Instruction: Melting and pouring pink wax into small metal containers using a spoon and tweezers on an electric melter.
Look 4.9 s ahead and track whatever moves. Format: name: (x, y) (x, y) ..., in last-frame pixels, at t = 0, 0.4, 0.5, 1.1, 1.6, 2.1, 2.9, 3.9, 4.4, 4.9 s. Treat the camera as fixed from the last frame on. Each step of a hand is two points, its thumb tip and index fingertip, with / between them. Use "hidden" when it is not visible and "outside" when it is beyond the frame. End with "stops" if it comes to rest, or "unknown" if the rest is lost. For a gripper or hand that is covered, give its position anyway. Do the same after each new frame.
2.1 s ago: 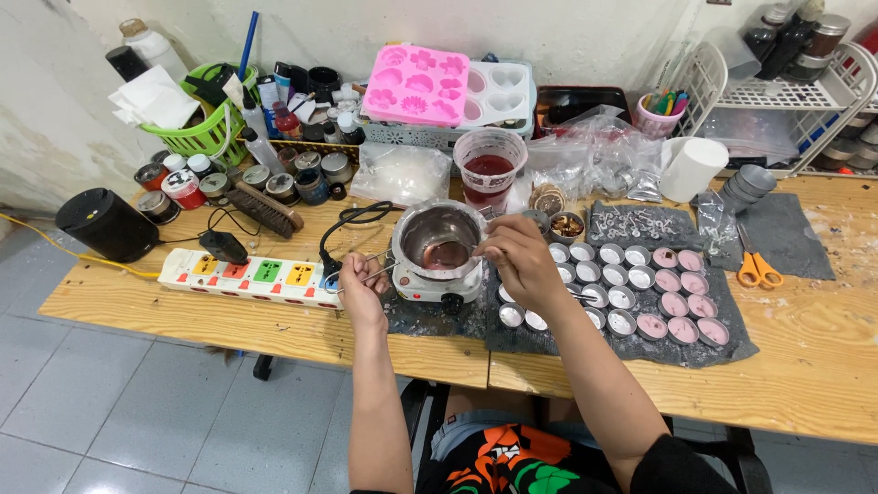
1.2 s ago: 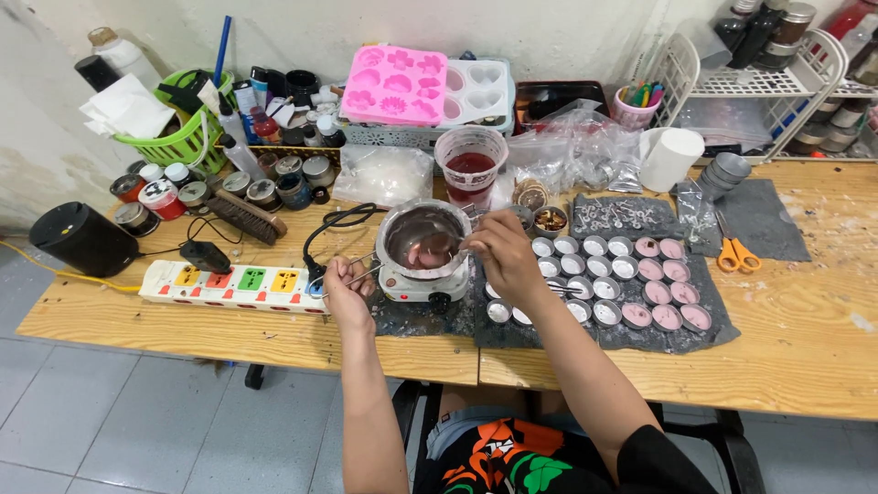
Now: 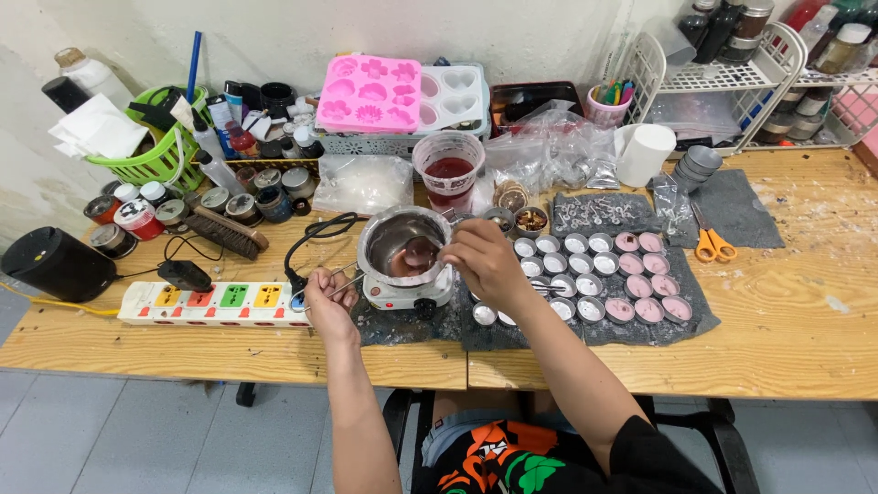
metal spoon: (429, 251) (428, 249) (421, 260) (436, 262) (430, 253) (418, 252) (420, 258) (416, 268) (430, 276) (425, 256)
right hand: (443, 259)/(442, 254) (442, 257)/(441, 253) (439, 261)/(435, 256) (450, 249)/(449, 251) (441, 253)/(443, 252) (434, 261)/(435, 255) (434, 262)/(437, 259) (432, 273)/(431, 267) (440, 266)/(438, 262) (437, 260)/(438, 255)

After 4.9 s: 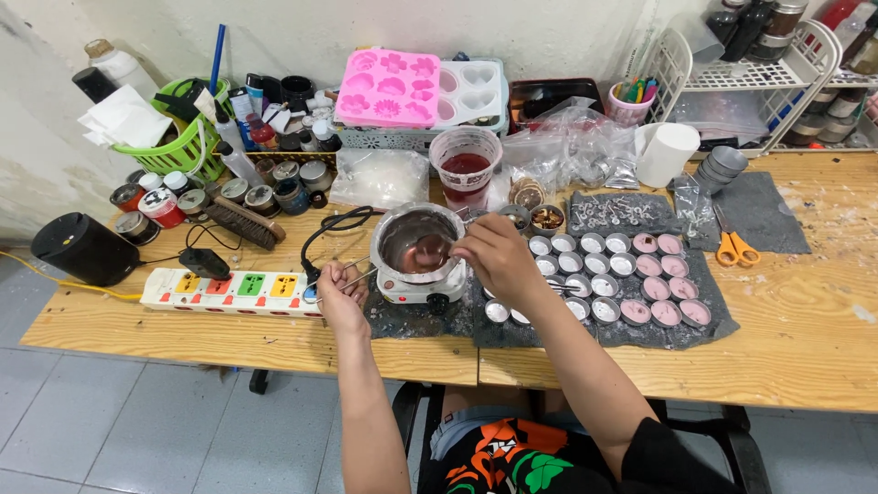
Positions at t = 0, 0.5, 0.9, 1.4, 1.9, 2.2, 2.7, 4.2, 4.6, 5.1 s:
metal spoon: (442, 250) (429, 248) (421, 241) (419, 259) (424, 253) (421, 281) (436, 233) (431, 242) stops
metal tweezers: (562, 287) (562, 287) (562, 287) (562, 287) (562, 287) (562, 287) hidden (472, 246) (440, 245) (458, 254)
left hand: (325, 264)/(338, 279) (326, 266)/(340, 281) (329, 281)/(347, 295) stops
right hand: (454, 254)/(455, 249) (453, 252)/(454, 246) (459, 252)/(456, 241) (466, 284)/(464, 269) (508, 256)/(492, 256) (479, 316)/(470, 297) (501, 252)/(492, 248) (499, 254)/(501, 239) (452, 264)/(464, 254) (475, 265)/(487, 264)

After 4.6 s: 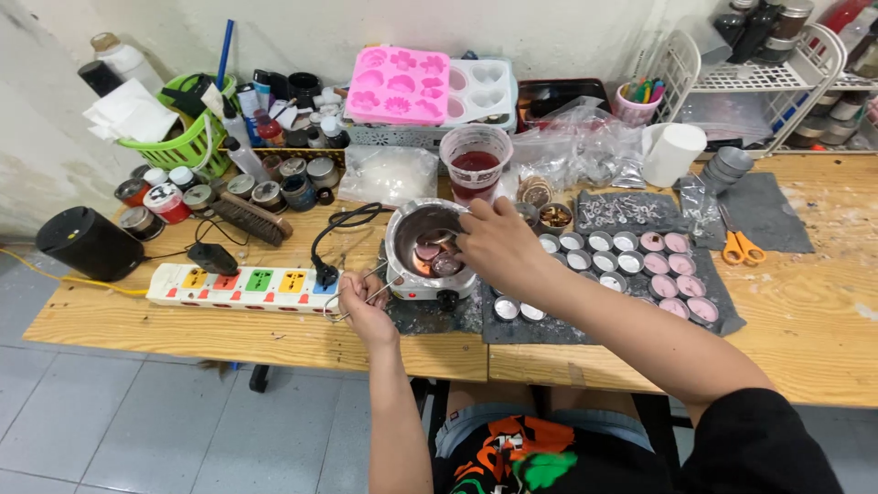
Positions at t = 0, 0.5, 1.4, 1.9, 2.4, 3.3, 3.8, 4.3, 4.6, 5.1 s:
metal tweezers: (453, 242) (471, 250) (495, 254) (502, 251) (505, 253) (454, 238) (451, 231) (496, 241) (532, 232) (668, 209)
small metal tealight cup: (444, 265) (449, 262) (466, 258) (470, 248) (441, 265) (447, 252) (445, 245) (463, 250) (501, 224) (637, 211)
left hand: (340, 277)/(361, 292) (340, 278)/(360, 293) (344, 279)/(363, 292) (346, 280)/(362, 297) (420, 319)/(409, 295) (497, 271)/(518, 273) (504, 259)/(523, 264) stops
right hand: (462, 261)/(474, 251) (486, 262)/(498, 261) (517, 275)/(522, 269) (524, 267)/(530, 263) (523, 264)/(528, 260) (462, 245)/(472, 228) (468, 233)/(474, 227) (524, 251)/(523, 240) (539, 241)/(544, 233) (683, 207)/(691, 205)

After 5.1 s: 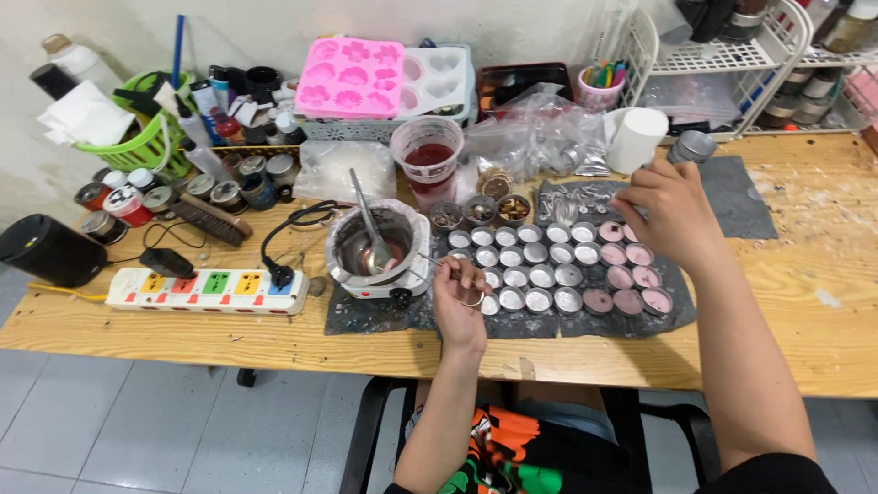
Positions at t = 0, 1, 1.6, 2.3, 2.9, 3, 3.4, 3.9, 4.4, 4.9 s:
steel melting pot with wire handle: (375, 243) (376, 244) (372, 245) (386, 241) (392, 236) (391, 237) (384, 235) stops
metal spoon: (369, 222) (369, 222) (369, 222) (369, 222) (369, 222) (369, 222) (369, 222) (393, 216) (366, 214) (374, 203)
metal tweezers: (598, 206) (623, 277) (625, 268) (412, 236) (475, 229) (492, 218) (516, 269) (490, 278) stops
small metal tealight cup: (562, 210) (573, 277) stops
tealight cup with pink wax: (597, 299) (597, 299) (590, 278) (403, 244) (398, 245) (398, 245) (398, 245) (398, 245) (398, 245) (374, 245)
left hand: (442, 265)/(456, 272) (446, 265)/(460, 271) (445, 269)/(459, 276) (456, 282)/(474, 287) (456, 284)/(474, 290) (453, 284)/(471, 290) (426, 289)/(450, 294) (357, 307)/(368, 287) (307, 289)/(330, 284) (289, 261)/(306, 274)
right hand: (615, 202)/(623, 200) (632, 281)/(645, 275) (649, 276)/(648, 268) (434, 237)/(431, 234) (493, 242)/(498, 230) (517, 236)/(520, 226) (528, 276)/(526, 263) (432, 201)/(436, 182) (399, 193)/(393, 195) (420, 215)/(411, 206)

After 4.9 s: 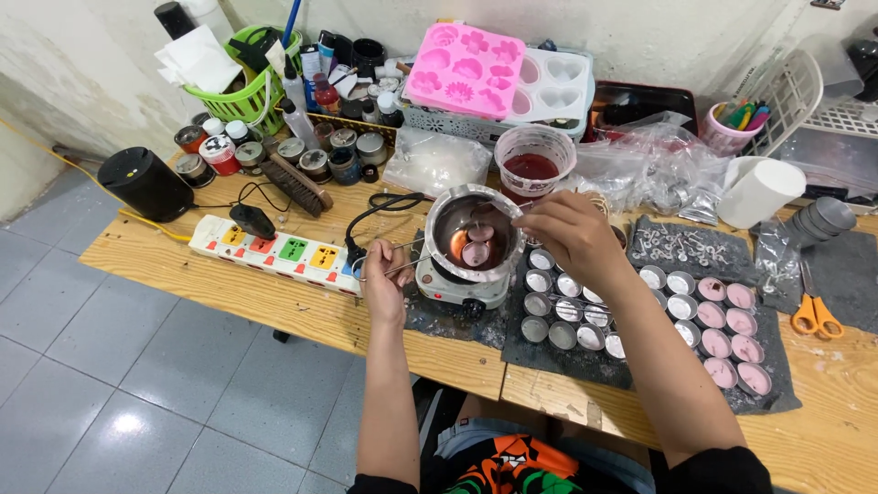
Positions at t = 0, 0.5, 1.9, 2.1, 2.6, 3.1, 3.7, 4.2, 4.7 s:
metal spoon: (499, 214) (508, 228) (509, 223) (508, 229) (493, 246) (482, 260) (485, 253) (479, 256) (488, 249)
right hand: (527, 230)/(521, 219) (527, 236)/(527, 230) (564, 203)/(554, 209) (545, 222)/(544, 224) (521, 241)/(521, 238) (501, 266)/(500, 256) (507, 246)/(507, 240) stops

